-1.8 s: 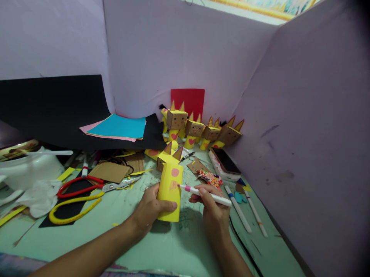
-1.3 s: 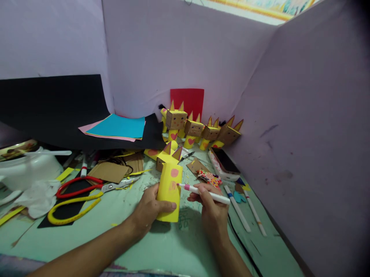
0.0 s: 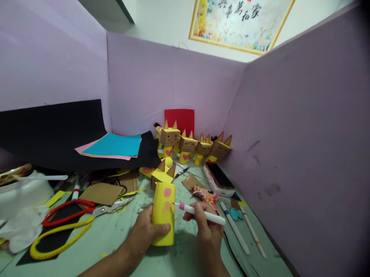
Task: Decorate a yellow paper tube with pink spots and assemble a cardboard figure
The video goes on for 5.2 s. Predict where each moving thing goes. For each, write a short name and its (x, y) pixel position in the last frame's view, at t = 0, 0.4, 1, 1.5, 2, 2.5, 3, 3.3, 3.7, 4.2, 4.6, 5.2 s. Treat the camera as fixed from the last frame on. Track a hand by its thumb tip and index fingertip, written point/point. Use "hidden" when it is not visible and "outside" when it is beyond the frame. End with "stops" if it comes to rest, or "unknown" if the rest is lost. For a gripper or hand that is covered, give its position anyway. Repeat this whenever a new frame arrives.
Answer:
white marker with pink tip: (199, 213) (198, 216) (198, 218) (198, 216) (198, 219) (200, 217) (198, 220) (197, 220) (197, 218) (195, 219) stops
right hand: (197, 204)/(189, 214) (194, 207)/(188, 215) (193, 208)/(186, 217) (193, 207)/(187, 216) (192, 209)/(187, 218) (193, 207)/(188, 215) (191, 209)/(187, 218) (190, 209)/(186, 219) (190, 210)/(185, 219) stops

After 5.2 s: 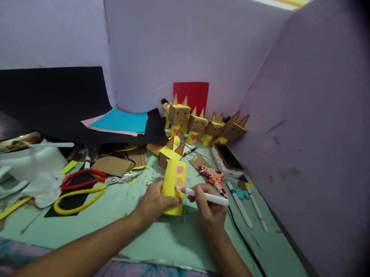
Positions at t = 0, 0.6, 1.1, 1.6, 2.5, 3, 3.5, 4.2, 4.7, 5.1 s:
yellow paper and cardboard animal figure: (173, 181) (174, 181) (174, 182) (174, 182) (174, 180) (173, 181) (173, 180) (166, 171) (169, 175) (172, 180)
white marker with pink tip: (202, 195) (202, 196) (204, 192) (202, 196) (207, 193) (206, 192) (207, 193) (191, 192) (218, 190) (211, 193)
left hand: (183, 200)/(179, 189) (182, 201)/(179, 190) (183, 201)/(179, 189) (182, 201)/(179, 190) (182, 200)/(178, 187) (181, 200)/(178, 188) (182, 200)/(178, 188) (180, 189)/(173, 175) (180, 196)/(177, 183) (184, 201)/(179, 186)
right hand: (197, 186)/(192, 193) (197, 186)/(192, 194) (198, 185)/(192, 188) (197, 186)/(192, 194) (201, 184)/(195, 191) (201, 184)/(195, 192) (202, 183)/(197, 190) (182, 193)/(181, 182) (209, 186)/(203, 178) (203, 186)/(198, 185)

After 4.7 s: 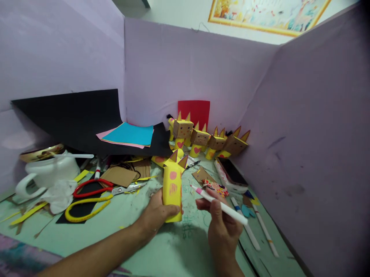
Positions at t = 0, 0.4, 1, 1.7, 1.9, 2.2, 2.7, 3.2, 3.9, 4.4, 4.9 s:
yellow paper and cardboard animal figure: (172, 187) (176, 192) stops
white marker with pink tip: (219, 204) (213, 207) (204, 206) (204, 206) (204, 207) (207, 207) (208, 208) (206, 208) (208, 206) (221, 203) (209, 211)
left hand: (182, 209)/(179, 196) (186, 214)/(182, 198) (189, 214)/(182, 198) (189, 214)/(183, 197) (189, 214)/(183, 197) (188, 216)/(183, 198) (189, 216)/(183, 199) (189, 215)/(183, 198) (188, 217)/(183, 198) (187, 215)/(183, 199) (185, 213)/(182, 199)
right hand: (210, 199)/(205, 192) (205, 199)/(200, 198) (196, 200)/(191, 201) (197, 200)/(191, 203) (197, 200)/(191, 203) (202, 199)/(196, 202) (200, 202)/(195, 205) (198, 201)/(194, 202) (199, 201)/(194, 203) (215, 197)/(209, 195) (204, 204)/(194, 208)

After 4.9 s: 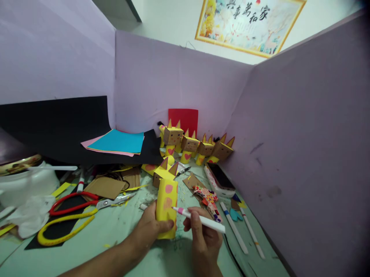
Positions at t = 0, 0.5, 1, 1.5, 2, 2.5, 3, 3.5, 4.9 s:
right hand: (194, 212)/(185, 217) (192, 214)/(185, 216) (191, 213)/(184, 215) (186, 214)/(180, 217) (187, 214)/(181, 213) (187, 212)/(183, 209) (185, 213)/(180, 210) (185, 212)/(180, 210) (188, 210)/(181, 214)

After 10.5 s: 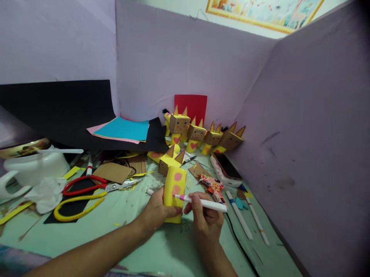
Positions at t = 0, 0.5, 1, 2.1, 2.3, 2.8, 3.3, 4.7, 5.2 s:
white marker with pink tip: (201, 202) (204, 200) (201, 202) (204, 204) (204, 201) (213, 201) (208, 206) (199, 202) (204, 202)
right hand: (194, 195)/(187, 200) (198, 195)/(190, 201) (195, 196)/(189, 201) (196, 199)/(191, 201) (196, 197)/(191, 200) (207, 195)/(199, 195) (202, 199)/(197, 200) (192, 198)/(189, 194) (195, 198)/(192, 197)

